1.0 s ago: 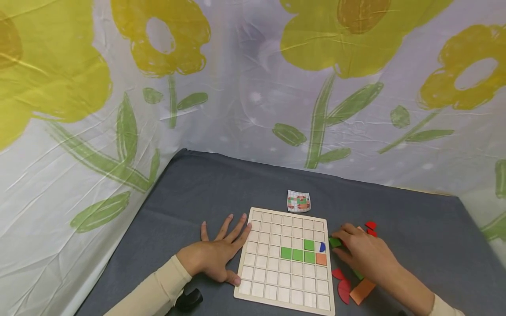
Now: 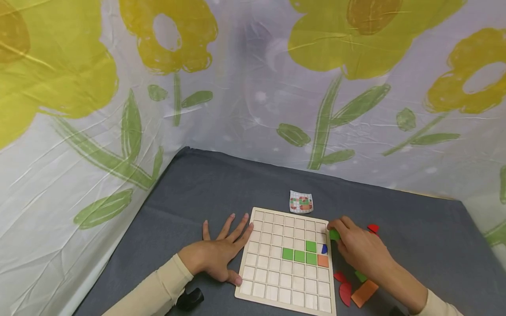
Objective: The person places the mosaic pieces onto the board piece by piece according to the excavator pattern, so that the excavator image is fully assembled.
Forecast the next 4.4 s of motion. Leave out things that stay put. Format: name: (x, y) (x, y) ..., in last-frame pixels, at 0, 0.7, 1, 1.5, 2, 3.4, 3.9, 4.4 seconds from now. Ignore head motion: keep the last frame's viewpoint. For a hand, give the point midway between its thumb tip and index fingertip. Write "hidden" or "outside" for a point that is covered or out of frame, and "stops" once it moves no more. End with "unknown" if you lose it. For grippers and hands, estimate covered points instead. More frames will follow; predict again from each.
green square tile: (334, 235) (298, 244) (290, 242) stops
red quarter-circle tile: hidden (348, 232) (348, 232) (348, 232) (348, 232) hidden (342, 227) (333, 227)
right hand: (326, 234) (289, 244) (283, 243) (281, 244) (282, 244) (341, 232) (333, 228) (326, 228)

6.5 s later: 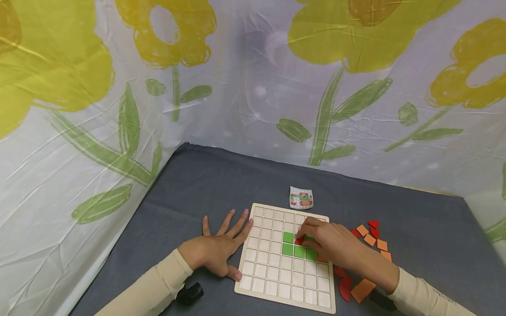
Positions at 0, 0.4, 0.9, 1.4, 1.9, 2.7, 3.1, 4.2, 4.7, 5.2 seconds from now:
red quarter-circle tile: (347, 241) (347, 241) (347, 241) (347, 241) (348, 240) (340, 238) (335, 234) (294, 255) (287, 262) (287, 263)
right hand: (293, 241) (295, 238) (326, 225) (340, 237) (338, 240) (332, 238) (326, 234) (287, 255) (281, 260) (281, 261)

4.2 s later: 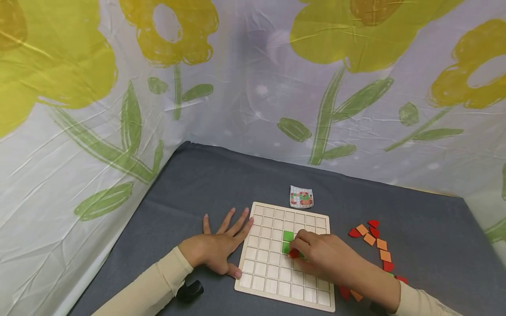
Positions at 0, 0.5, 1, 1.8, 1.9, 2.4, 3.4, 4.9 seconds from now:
red quarter-circle tile: (294, 254) (287, 261) stops
orange square tile: (369, 239) (369, 239) (369, 239) (369, 239) (369, 239) (369, 239) (368, 240) (366, 249)
right hand: (288, 254) (281, 258) (281, 260) (282, 261) (284, 261) (311, 245) (359, 241) (354, 249)

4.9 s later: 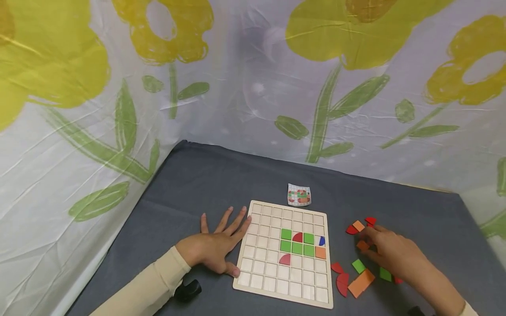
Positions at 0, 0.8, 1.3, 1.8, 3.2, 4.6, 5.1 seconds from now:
orange square tile: (363, 246) (327, 247) (303, 259) (296, 260) stops
right hand: (351, 246) (320, 248) (299, 259) (294, 258) (306, 251) (348, 227) (346, 225)

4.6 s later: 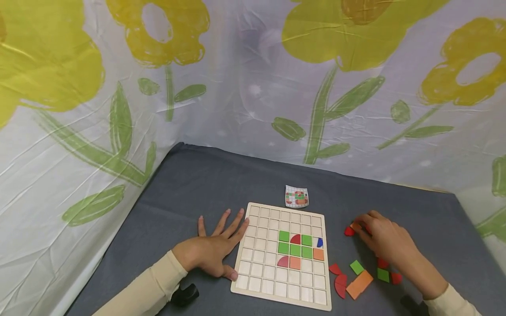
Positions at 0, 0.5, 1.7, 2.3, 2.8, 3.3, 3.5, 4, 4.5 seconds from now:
orange square tile: (355, 227) (353, 224) (320, 252) (308, 265) stops
right hand: (346, 227) (344, 226) (314, 253) (303, 267) (300, 267) (300, 267) (300, 268) (314, 254) (341, 238)

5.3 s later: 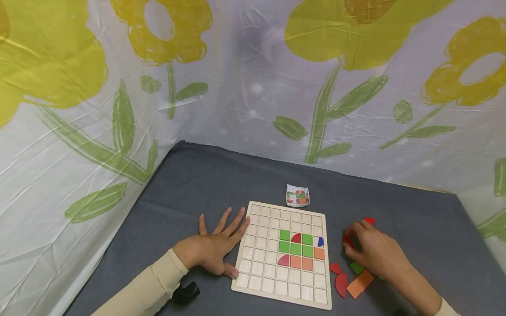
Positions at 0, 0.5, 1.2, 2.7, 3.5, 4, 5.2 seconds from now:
red quarter-circle tile: (348, 240) (327, 255) (321, 267) stops
right hand: (337, 241) (320, 255) (311, 266) (309, 260) (327, 247) (337, 239) (363, 232)

